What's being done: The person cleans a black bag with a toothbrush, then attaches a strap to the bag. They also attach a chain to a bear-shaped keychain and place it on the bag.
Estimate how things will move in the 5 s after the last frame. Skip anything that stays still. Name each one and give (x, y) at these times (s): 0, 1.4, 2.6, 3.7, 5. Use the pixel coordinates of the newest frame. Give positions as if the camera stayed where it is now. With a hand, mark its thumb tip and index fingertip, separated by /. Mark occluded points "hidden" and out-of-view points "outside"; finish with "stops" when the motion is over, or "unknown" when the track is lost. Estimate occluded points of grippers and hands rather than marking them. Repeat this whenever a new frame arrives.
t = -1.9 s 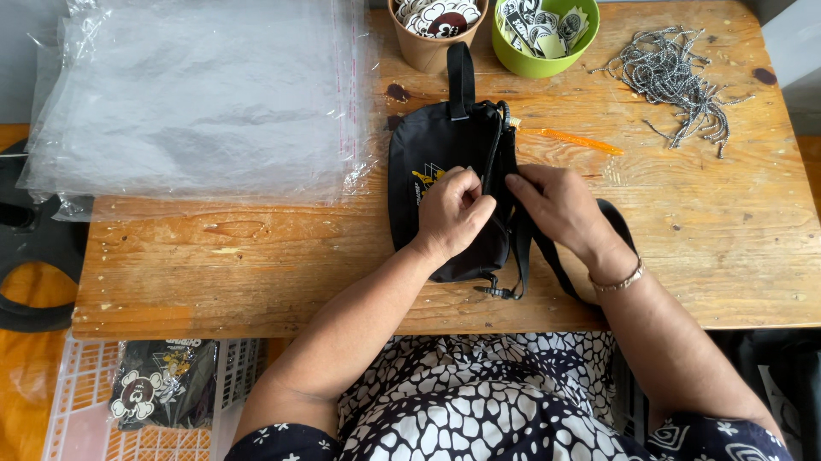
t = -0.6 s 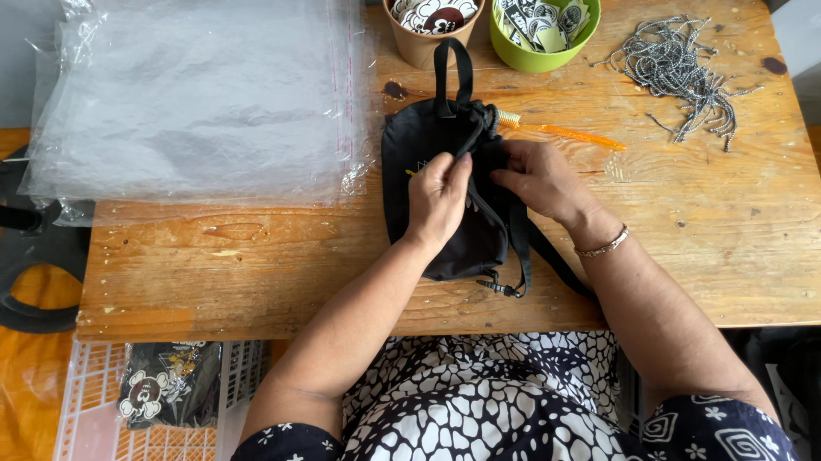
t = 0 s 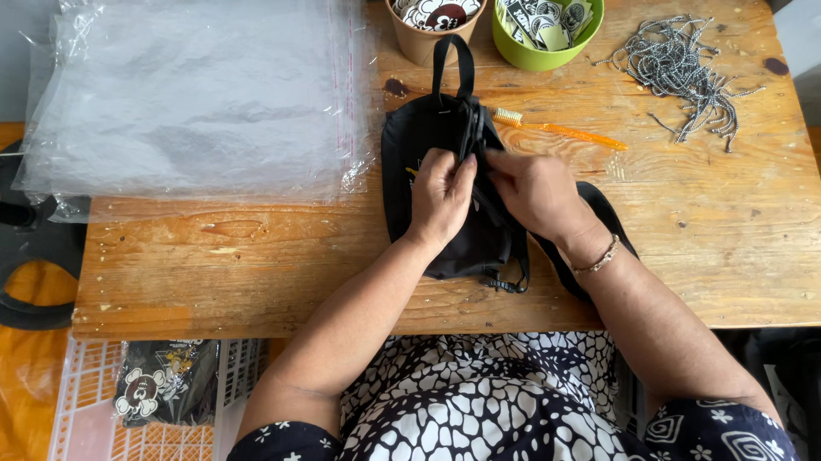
left hand: (467, 158)/(460, 182) (509, 191)/(513, 143) (533, 222)/(501, 205) (520, 214)/(496, 198) (495, 203)/(497, 177)
right hand: (494, 175)/(484, 156) (512, 222)/(511, 207) (525, 174)/(527, 155) (547, 143)/(547, 128) (510, 186)/(531, 131)

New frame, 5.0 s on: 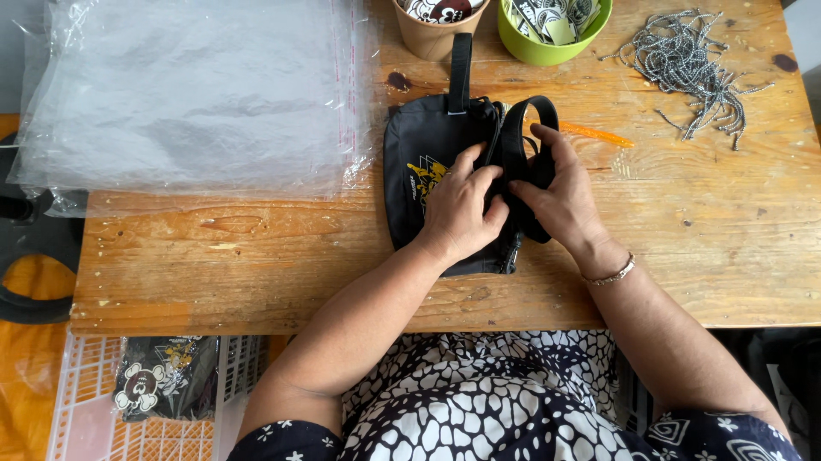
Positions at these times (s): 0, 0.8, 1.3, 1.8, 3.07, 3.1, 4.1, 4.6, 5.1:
left hand: (498, 200)/(499, 174) (484, 184)/(484, 166) (479, 183)/(480, 173) (493, 176)/(481, 168) (492, 172)/(479, 166) (492, 172)/(479, 165) (500, 164)/(469, 116) stops
right hand: (513, 183)/(534, 127) (521, 184)/(562, 127) (519, 189)/(546, 132) (501, 176)/(524, 128) (488, 143)/(492, 132) (488, 144)/(492, 134) (485, 160)/(477, 150) (485, 140)/(474, 123) (489, 152)/(477, 110)

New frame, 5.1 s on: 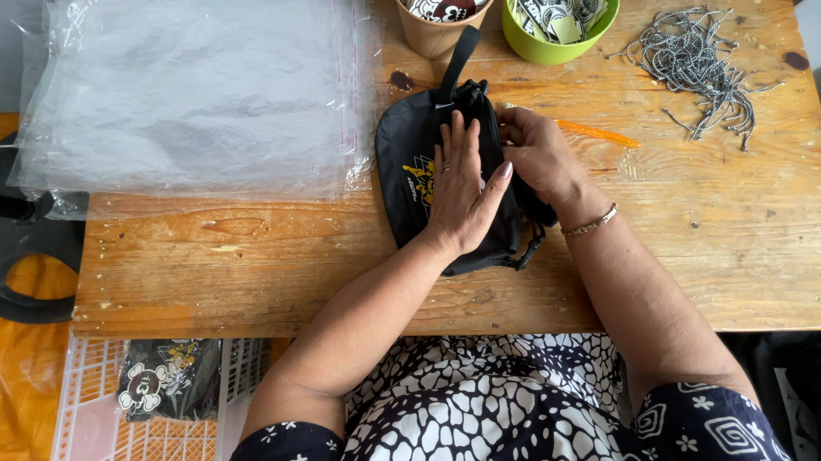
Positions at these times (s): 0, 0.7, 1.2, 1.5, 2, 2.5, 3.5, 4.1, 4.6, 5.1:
right hand: (494, 153)/(482, 110) (482, 140)/(473, 133) (483, 137)/(472, 127) (481, 139)/(477, 119) (484, 133)/(476, 127) (486, 140)/(481, 134) (513, 141)/(493, 105) (521, 178)/(519, 165) (510, 177)/(497, 174) (506, 177)/(498, 158)

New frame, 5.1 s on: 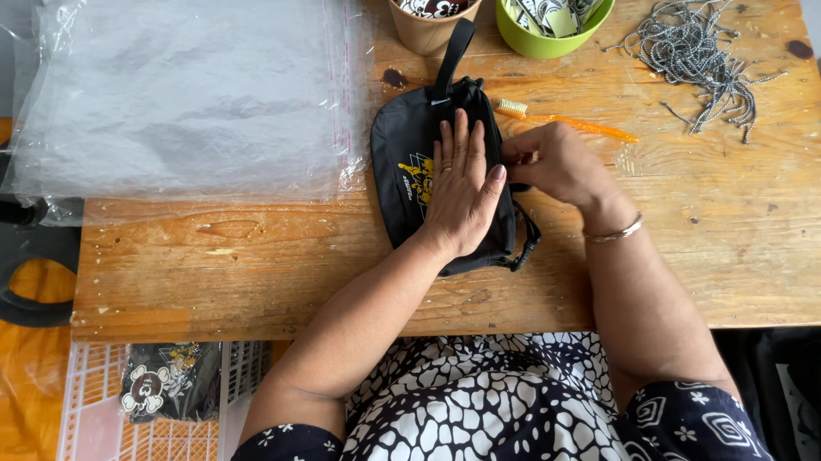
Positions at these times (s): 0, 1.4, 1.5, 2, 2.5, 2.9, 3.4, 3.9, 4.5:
left hand: (503, 171)/(480, 121) (502, 175)/(470, 125) (500, 173)/(462, 128) (511, 177)/(473, 122) (508, 195)/(465, 114) (508, 200)/(468, 113) (498, 184)/(459, 113) (500, 175)/(464, 118) (506, 176)/(466, 118)
right hand: (502, 175)/(494, 155) (490, 148)/(508, 128) (483, 151)/(490, 135) (484, 168)/(467, 148) (482, 184)/(466, 171) (470, 178)/(463, 163) (473, 174)/(479, 158) (488, 179)/(496, 177) (464, 191)/(457, 157)

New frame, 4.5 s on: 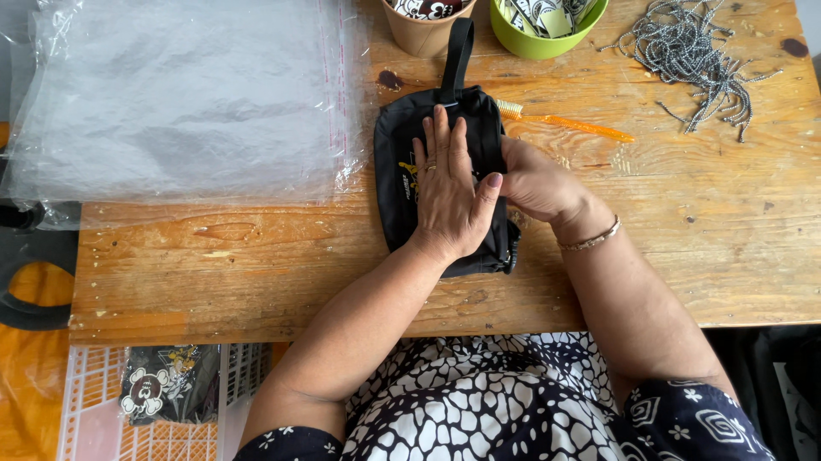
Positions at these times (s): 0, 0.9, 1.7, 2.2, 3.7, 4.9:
left hand: (500, 177)/(460, 118) (501, 187)/(472, 135) (487, 193)/(457, 138) (480, 181)/(450, 132) (501, 187)/(469, 127) (499, 197)/(482, 140)
right hand: (458, 192)/(451, 158) (469, 171)/(476, 160) (472, 196)/(468, 159) (464, 186)/(457, 146) (486, 192)/(458, 173) (453, 157)/(459, 118)

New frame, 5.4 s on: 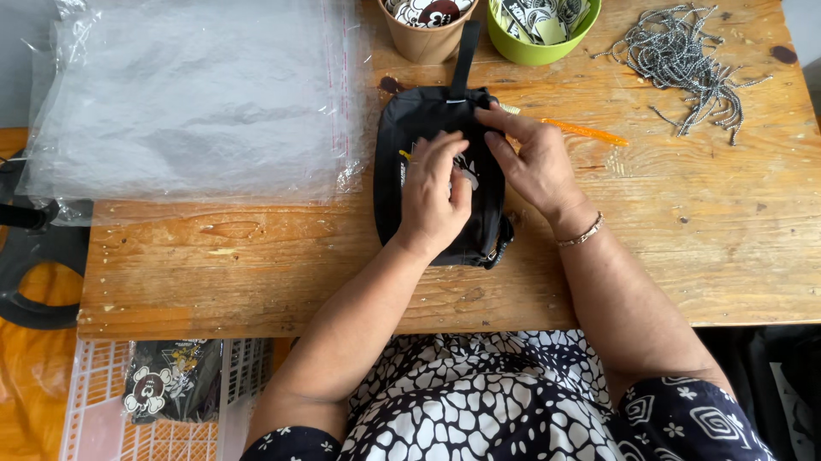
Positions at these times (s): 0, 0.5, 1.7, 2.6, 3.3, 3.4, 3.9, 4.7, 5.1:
orange toothbrush: (562, 127) (562, 127) (562, 127) (562, 127) (562, 127) (562, 127) (562, 127) (556, 113) (495, 130)
left hand: (456, 173)/(468, 141) (491, 195)/(451, 141) (488, 187)/(465, 139) (489, 191)/(471, 140) (437, 162)/(433, 126) (441, 176)/(435, 125) (438, 167)/(429, 121) (497, 196)/(432, 142) (511, 200)/(460, 145)
right hand: (489, 137)/(476, 114) (484, 162)/(479, 155) (503, 214)/(499, 207) (433, 172)/(441, 128) (445, 166)/(447, 124) (445, 174)/(446, 127) (451, 182)/(448, 134) (558, 125)/(568, 119) (500, 135)/(503, 124)

